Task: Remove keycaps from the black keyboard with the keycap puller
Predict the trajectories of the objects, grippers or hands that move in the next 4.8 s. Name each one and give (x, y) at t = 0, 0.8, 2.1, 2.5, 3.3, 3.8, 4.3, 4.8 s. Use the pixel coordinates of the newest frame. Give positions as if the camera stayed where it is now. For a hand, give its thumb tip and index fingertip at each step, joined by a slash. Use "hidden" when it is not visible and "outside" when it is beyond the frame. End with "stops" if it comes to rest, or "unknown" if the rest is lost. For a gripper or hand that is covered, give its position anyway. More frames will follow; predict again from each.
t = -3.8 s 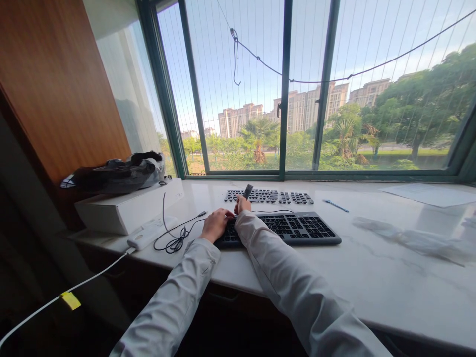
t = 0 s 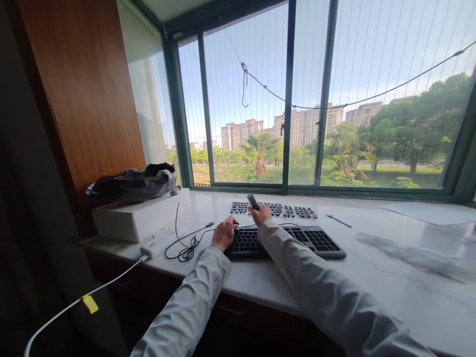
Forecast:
dark gray keycap puller tool: (254, 203) (294, 226) stops
right hand: (248, 206)/(251, 215) (300, 229)/(300, 231) stops

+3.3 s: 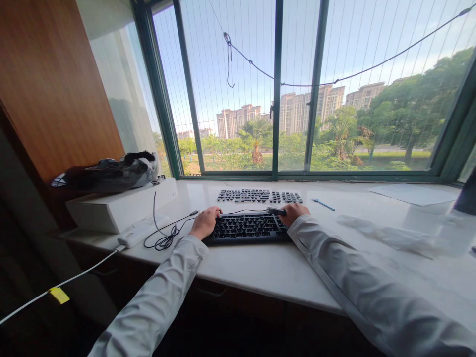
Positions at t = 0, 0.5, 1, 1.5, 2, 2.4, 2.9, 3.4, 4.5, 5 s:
dark gray keycap puller tool: (277, 211) (277, 212) (277, 211) (279, 210) (279, 210) (279, 211) (276, 213) (275, 213) (267, 227) (267, 225)
right hand: (280, 214)/(282, 217) (281, 214)/(282, 216) (281, 214)/(282, 216) (282, 213)/(282, 215) (282, 213)/(283, 216) (282, 213)/(282, 216) (279, 215)/(280, 217) (277, 215)/(280, 217) (270, 228)/(270, 230) (272, 229)/(271, 227)

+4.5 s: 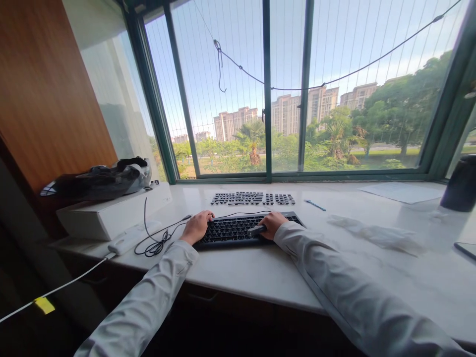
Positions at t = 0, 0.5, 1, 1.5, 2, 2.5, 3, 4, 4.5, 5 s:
dark gray keycap puller tool: (258, 229) (258, 228) (261, 227) (262, 223) (263, 224) (261, 224) (256, 229) (266, 222) (254, 226) (260, 221)
right hand: (261, 231)/(262, 232) (262, 232)/(262, 230) (260, 233)/(265, 231) (261, 227)/(266, 227) (262, 226)/(267, 228) (263, 227)/(266, 227) (259, 232)/(261, 232) (269, 226)/(271, 226) (259, 228)/(260, 229) (264, 223)/(266, 224)

